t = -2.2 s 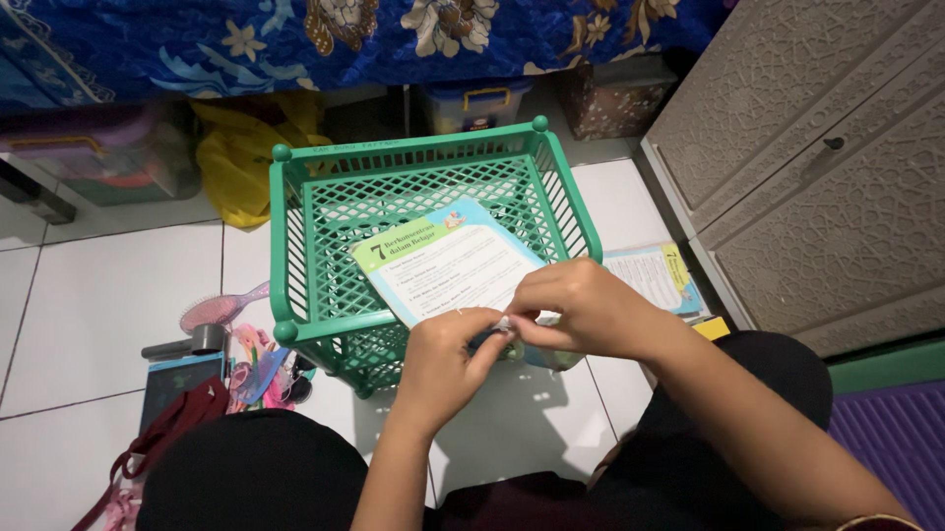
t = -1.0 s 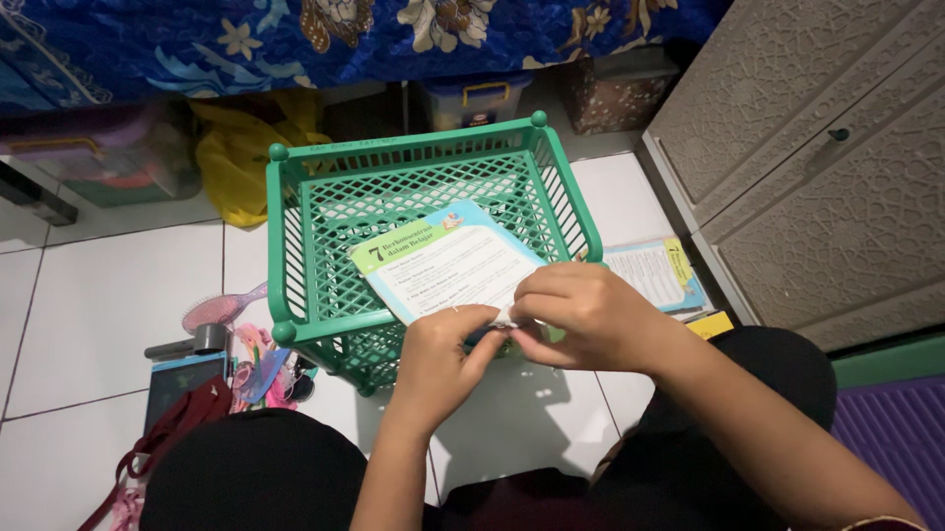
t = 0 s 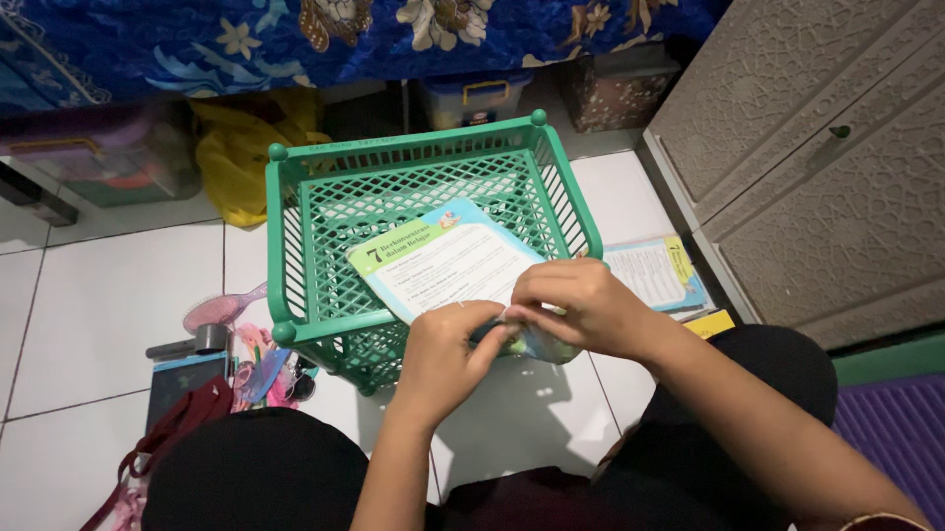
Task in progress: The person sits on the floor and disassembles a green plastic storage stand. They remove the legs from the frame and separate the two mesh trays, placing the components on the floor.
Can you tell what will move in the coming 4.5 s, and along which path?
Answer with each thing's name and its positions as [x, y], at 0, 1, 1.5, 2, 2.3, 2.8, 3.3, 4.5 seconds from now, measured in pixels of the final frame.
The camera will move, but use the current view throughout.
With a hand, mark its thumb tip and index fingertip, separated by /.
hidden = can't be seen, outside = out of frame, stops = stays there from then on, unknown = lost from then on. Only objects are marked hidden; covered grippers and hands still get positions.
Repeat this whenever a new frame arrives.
green and blue booklet: [456, 273] [467, 276] [484, 277] [462, 289] [452, 274] [467, 278] [543, 232] [850, 212]
left hand: [509, 330]/[508, 314] [508, 329]/[508, 320] [386, 253]/[356, 251] [347, 229]/[323, 201] [342, 216]/[323, 193] [328, 204]/[327, 192] [522, 349]/[506, 305] [718, 243]/[703, 254]
right hand: [511, 314]/[521, 306] [528, 320]/[526, 317] [566, 343]/[587, 330] [510, 417]/[511, 404] [558, 317]/[572, 304] [578, 333]/[570, 324] [652, 316]/[647, 305] [872, 263]/[896, 245]

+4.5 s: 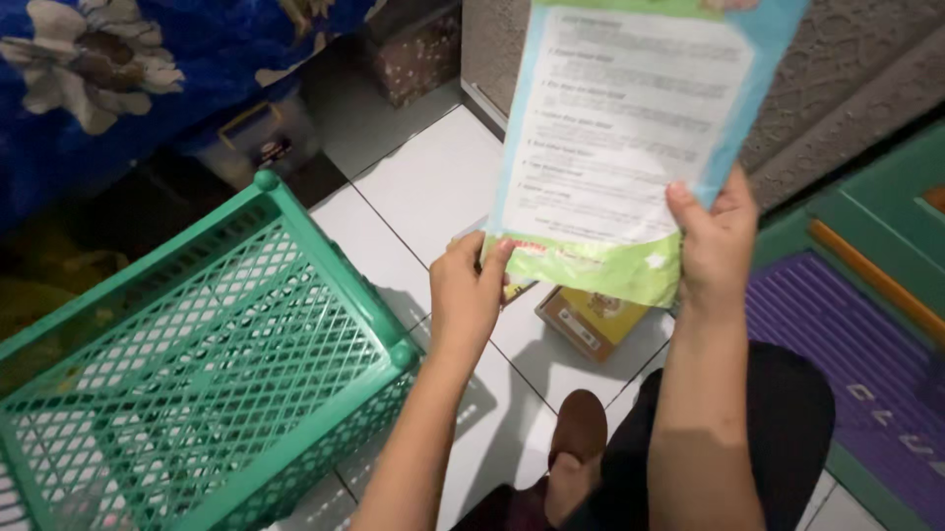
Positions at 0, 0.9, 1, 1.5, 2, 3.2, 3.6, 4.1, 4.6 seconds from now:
green and blue booklet: [632, 133] [536, 222] [534, 229] [526, 222] [517, 238] stops
left hand: [507, 241]/[504, 254] [462, 262]/[456, 259] [489, 285]/[483, 279] [492, 381]/[494, 373] [339, 502]/[341, 483] [244, 500]/[219, 481] [243, 503]/[219, 481] [239, 504]/[215, 485] [236, 505]/[214, 484]
right hand: [673, 186]/[689, 152] [549, 252]/[557, 240] [546, 252]/[555, 241] [532, 258]/[560, 250] [436, 133]/[428, 124] [378, 356]/[408, 344] [387, 361]/[410, 343] [382, 363]/[399, 344] [381, 365]/[401, 345]

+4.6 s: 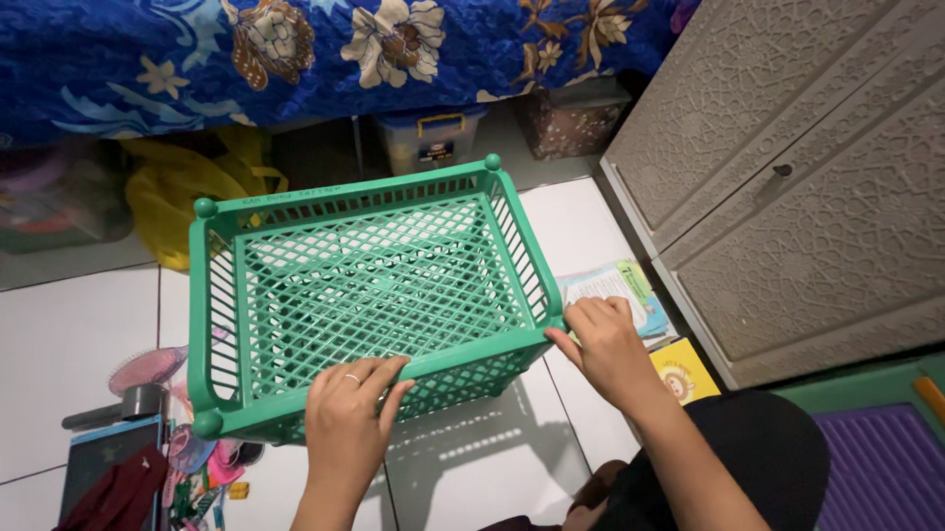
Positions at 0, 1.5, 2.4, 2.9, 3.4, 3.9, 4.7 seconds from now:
green ball cap: hidden [341, 328] [245, 384] stops
green ball cap: [207, 425] [207, 425] [207, 425] [223, 398] [238, 373] [251, 350] [253, 357]
left hand: [409, 382]/[402, 358] [239, 403]/[220, 370] [246, 443]/[234, 414] [236, 443]/[241, 434] [237, 441]/[237, 423] [241, 443]/[242, 422] [246, 442]/[243, 418]
right hand: [547, 336]/[570, 328] [346, 340]/[344, 325] [235, 375]/[233, 353] [197, 440]/[239, 412] [216, 438]/[216, 422] [265, 356]/[256, 334] [282, 350]/[250, 333]

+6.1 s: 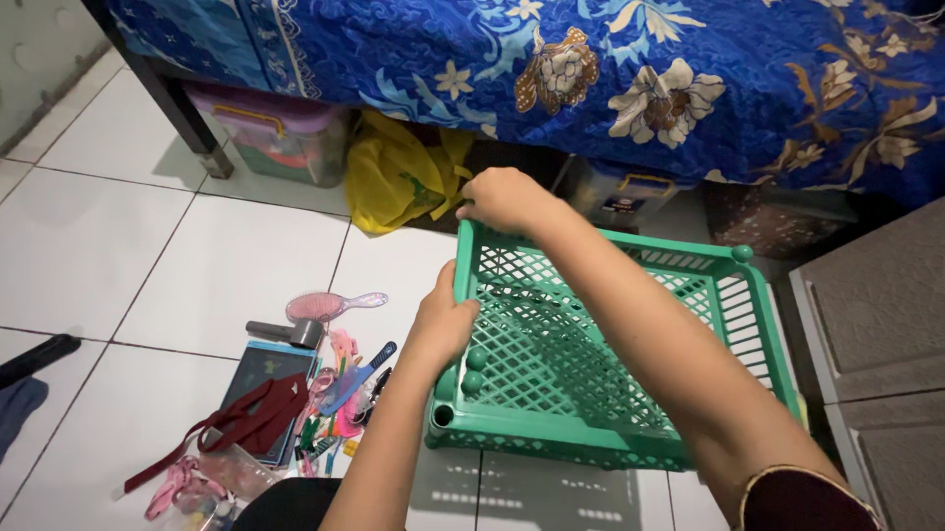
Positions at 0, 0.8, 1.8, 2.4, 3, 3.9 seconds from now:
left hand: [473, 303]/[458, 259] [478, 304]/[466, 259] [466, 302]/[456, 256] [654, 416]/[659, 334] [647, 432]/[656, 351] [642, 429]/[651, 349]
right hand: [461, 218]/[478, 206] [505, 343]/[491, 324] [755, 209]/[747, 205] [710, 243]/[739, 253] [709, 248]/[731, 249] [710, 250]/[729, 251]

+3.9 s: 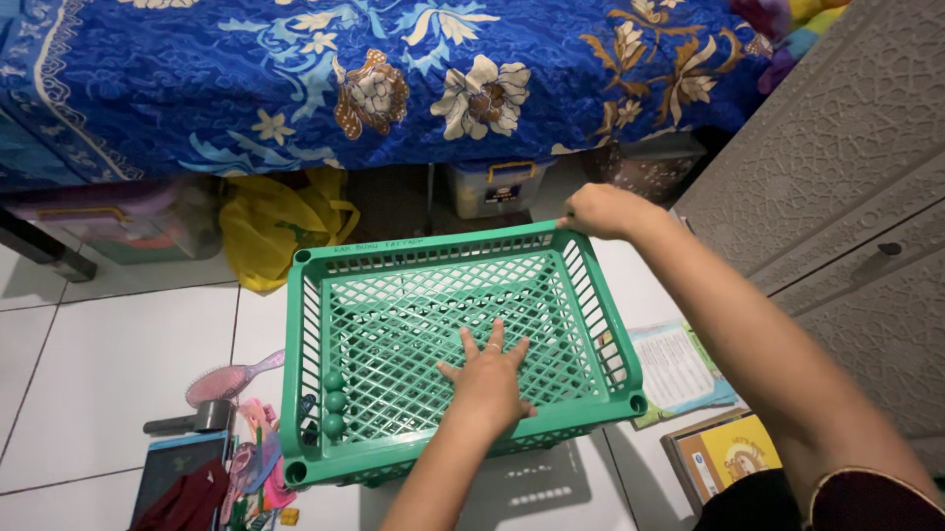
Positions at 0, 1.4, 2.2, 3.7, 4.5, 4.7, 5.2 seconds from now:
left hand: [532, 418]/[526, 338] [536, 417]/[529, 337] [534, 418]/[529, 339] [346, 456]/[331, 440] [340, 444]/[332, 443] [339, 443]/[330, 443] [344, 462]/[321, 441]
right hand: [560, 228]/[579, 222] [572, 231]/[579, 220] [584, 215]/[559, 208] [364, 412]/[369, 393] [386, 446]/[388, 439] [380, 455]/[384, 443] [569, 399]/[592, 371]

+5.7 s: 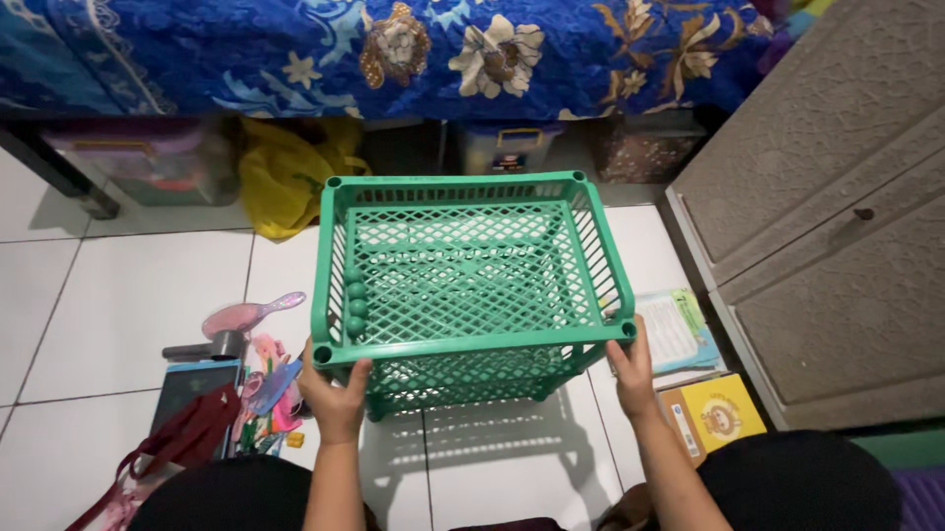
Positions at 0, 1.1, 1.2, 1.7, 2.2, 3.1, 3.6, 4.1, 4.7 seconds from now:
left hand: [370, 355]/[328, 326] [334, 257]/[305, 201] [341, 248]/[312, 192] [320, 187]/[338, 170] [321, 185]/[335, 182] [329, 183]/[343, 182] [328, 183]/[344, 185] [325, 180]/[341, 175] [323, 178]/[340, 173]
right hand: [610, 342]/[614, 316] [588, 197]/[581, 177] [587, 191]/[578, 175] [583, 180]/[566, 184] [583, 180]/[560, 192] [576, 191]/[557, 201] stops

